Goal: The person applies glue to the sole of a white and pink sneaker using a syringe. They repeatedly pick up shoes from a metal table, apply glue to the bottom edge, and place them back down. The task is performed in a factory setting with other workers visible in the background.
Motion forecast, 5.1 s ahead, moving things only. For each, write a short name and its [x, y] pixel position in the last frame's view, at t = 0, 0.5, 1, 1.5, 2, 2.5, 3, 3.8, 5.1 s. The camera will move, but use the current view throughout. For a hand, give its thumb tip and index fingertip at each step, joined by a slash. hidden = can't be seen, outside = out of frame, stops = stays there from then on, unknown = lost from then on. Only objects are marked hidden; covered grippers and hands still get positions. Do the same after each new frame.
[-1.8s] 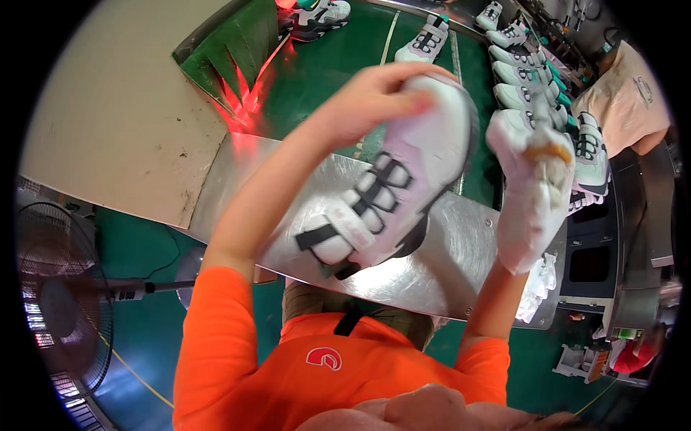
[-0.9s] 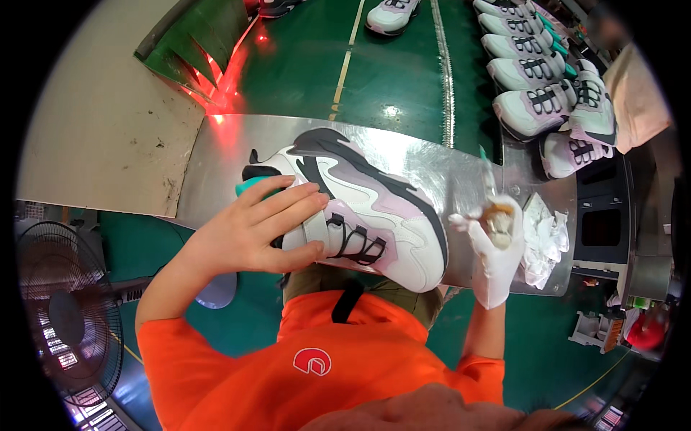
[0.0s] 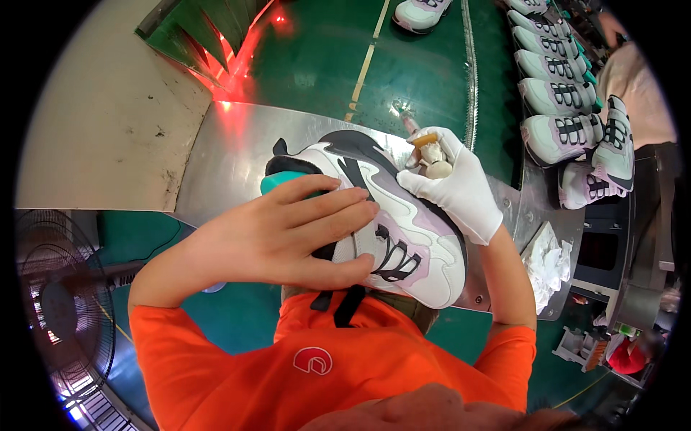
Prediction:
glue syringe with green tip: [415, 131] [429, 137] [530, 224] [510, 280] [512, 284] [512, 279] [503, 273] [531, 263] [482, 229]
white and pink sneaker: [373, 219] [376, 223] [382, 216] outside [391, 1] outside outside outside hidden
white and pink sneaker: [614, 143] [614, 143] [614, 143] [614, 143] [614, 143] [614, 143] [612, 158] [427, 209] [400, 227]
left hand: [336, 250]/[358, 256] [331, 259]/[353, 254] [325, 238]/[357, 229] outside [390, 15]/outside [515, 29]/[537, 12] [596, 107]/[623, 130] [367, 212]/[414, 201] [391, 268]/[408, 266]
right hand: [402, 177]/[412, 149] [402, 171]/[412, 140] [498, 233]/[529, 208] [485, 280]/[507, 275] [485, 285]/[507, 280] [482, 277]/[509, 275] [467, 274]/[492, 272] [497, 266]/[519, 254] [529, 289]/[494, 237]

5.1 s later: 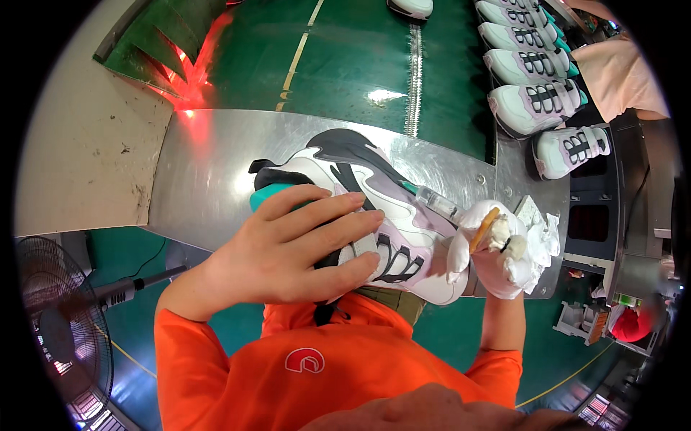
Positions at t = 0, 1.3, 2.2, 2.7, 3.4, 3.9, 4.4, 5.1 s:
glue syringe with green tip: [448, 209] [462, 221] [492, 263] [485, 280] [472, 295] [471, 304] [480, 308] [521, 269]
white and pink sneaker: [362, 215] [366, 215] [372, 228] [364, 237] [357, 237] [358, 236] [362, 236] [364, 233]
left hand: [350, 259]/[366, 255] [351, 262]/[367, 258] [341, 265]/[354, 253] [342, 294]/[349, 275] [323, 298]/[340, 296] [324, 295]/[347, 297] [329, 295]/[348, 295] [332, 298]/[344, 291]
right hand: [508, 271]/[465, 217] [506, 262]/[477, 232] [529, 310]/[496, 273] [514, 329]/[487, 290] [494, 349]/[473, 309] [491, 359]/[469, 311] [497, 359]/[480, 312] [480, 282]/[508, 269]

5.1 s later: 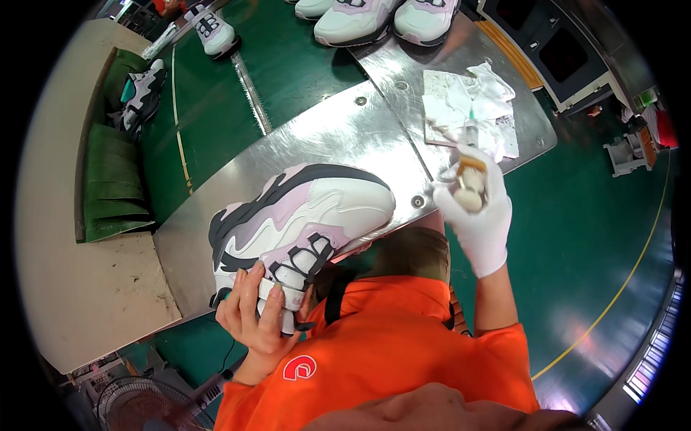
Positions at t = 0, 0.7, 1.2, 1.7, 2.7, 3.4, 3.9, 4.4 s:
glue syringe with green tip: [471, 145] [422, 228] [427, 230] [442, 183] [425, 229] [413, 218] [398, 218] [396, 217]
white and pink sneaker: [297, 228] [298, 227] [298, 225] [300, 226] [301, 225] [300, 205] [297, 186] [298, 177]
left hand: [296, 296]/[275, 286] [298, 290]/[275, 285] [293, 291]/[275, 284] [306, 290]/[280, 282] [307, 289]/[282, 283] [275, 262]/[251, 228] [252, 230]/[243, 163] [366, 172]/[373, 154]
right hand: [435, 192]/[457, 156] [436, 304]/[425, 249] [428, 304]/[428, 251] [392, 247]/[412, 207] [439, 287]/[427, 250] [404, 297]/[409, 248] [386, 286]/[389, 251] [383, 278]/[389, 242]

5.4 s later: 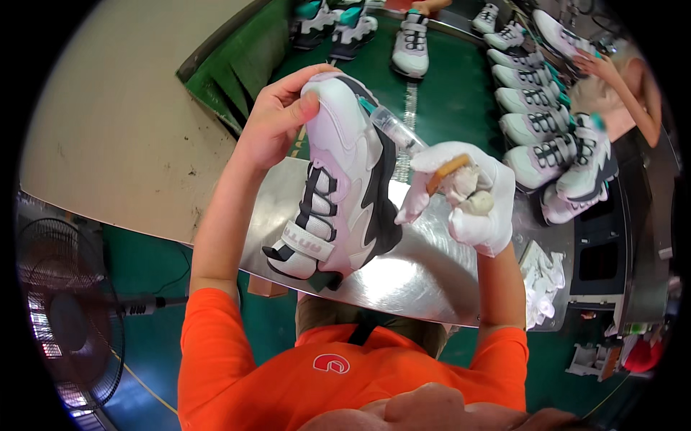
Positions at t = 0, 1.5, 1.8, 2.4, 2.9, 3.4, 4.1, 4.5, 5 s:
glue syringe with green tip: [402, 135] [514, 292] [518, 299] [515, 286] [522, 287] [518, 303] [490, 296] [505, 300] [501, 303]
white and pink sneaker: [337, 183] [392, 129] [442, 58] stops
white and pink sneaker: [588, 159] [588, 159] [588, 159] [588, 168] [602, 209] [426, 253] [399, 264] [404, 264] [400, 270]
left hand: [314, 98]/[336, 73] [319, 148]/[325, 152] [418, 71]/[418, 72] [576, 127]/[598, 144] [575, 127]/[607, 142] [359, 269]/[397, 243] [350, 299]/[367, 294] [375, 305]/[385, 280] [381, 313]/[388, 294]
right hand: [437, 226]/[413, 162] [478, 296]/[504, 291] [476, 303]/[501, 302] [491, 302]/[504, 290] [505, 293]/[512, 282] [499, 314]/[511, 300] [528, 339]/[503, 308] [534, 339]/[507, 310] [529, 345]/[510, 321]

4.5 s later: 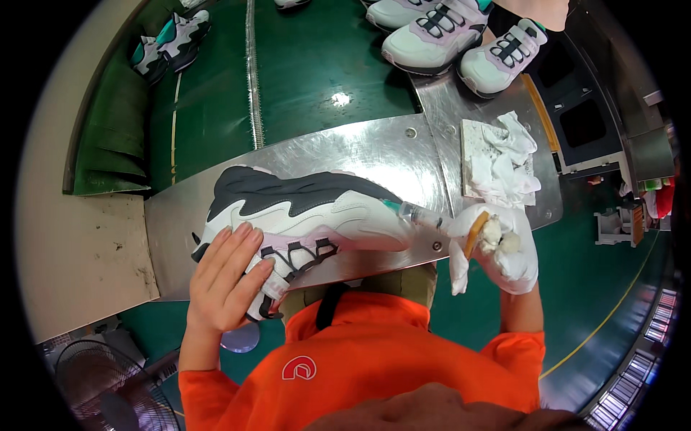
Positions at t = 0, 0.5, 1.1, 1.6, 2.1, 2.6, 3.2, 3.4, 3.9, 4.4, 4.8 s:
glue syringe with green tip: [430, 220] [441, 220] [445, 233] [450, 241] [444, 244] [427, 223] [401, 223] [402, 219] [427, 216] [271, 123] [211, 118]
white and pink sneaker: [302, 224] [305, 231] [302, 229] [304, 228] [309, 224] [319, 196] [325, 169] [330, 162] [309, 180] [204, 208] [205, 179]
left hand: [278, 284]/[266, 257] [286, 291]/[273, 272] [289, 293]/[274, 270] [289, 295]/[276, 270] [293, 294]/[279, 265] [271, 255]/[270, 198] [263, 177]/[287, 129] [372, 136]/[373, 124] [397, 163]/[397, 147] [157, 123]/[195, 66] [125, 129]/[151, 106]
right hand: [494, 263]/[447, 229] [505, 265]/[468, 238] [505, 286]/[462, 252] [506, 294]/[459, 253] [447, 318]/[447, 265] [403, 301]/[419, 249] [376, 294]/[388, 249] [380, 288]/[394, 246] [416, 306]/[420, 246] [367, 267]/[307, 171] [255, 168]/[243, 125]

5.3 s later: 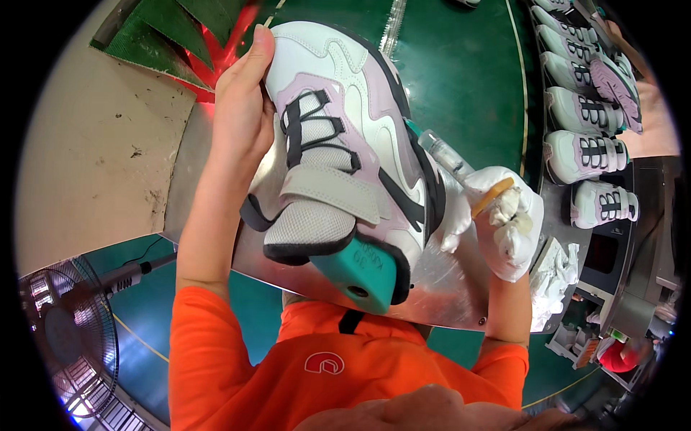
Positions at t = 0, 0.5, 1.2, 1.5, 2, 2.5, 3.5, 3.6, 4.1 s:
glue syringe with green tip: [445, 155] [458, 176] [650, 303] [652, 288] [581, 303] [531, 298] [527, 284] stops
white and pink sneaker: [345, 156] [351, 152] [513, 326] [493, 340] [519, 248] [451, 17] [534, 16] stops
white and pink sneaker: [604, 205] [604, 205] [604, 205] [604, 205] [604, 205] [604, 205] [604, 205] [604, 205] [615, 216]
left hand: [260, 31]/[298, 36] [266, 34]/[300, 44] [587, 316]/[638, 212] [571, 340]/[629, 272] [594, 244]/[608, 180] outside [617, 175]/[625, 218] [618, 191]/[618, 227] [623, 181]/[638, 204]
right hand: [503, 237]/[469, 178] [517, 241]/[501, 206] [629, 316]/[652, 286] [620, 286]/[646, 262] [546, 299]/[575, 295] [500, 297]/[523, 295] [495, 297]/[518, 286] [497, 299]/[517, 286] [506, 294]/[521, 281]

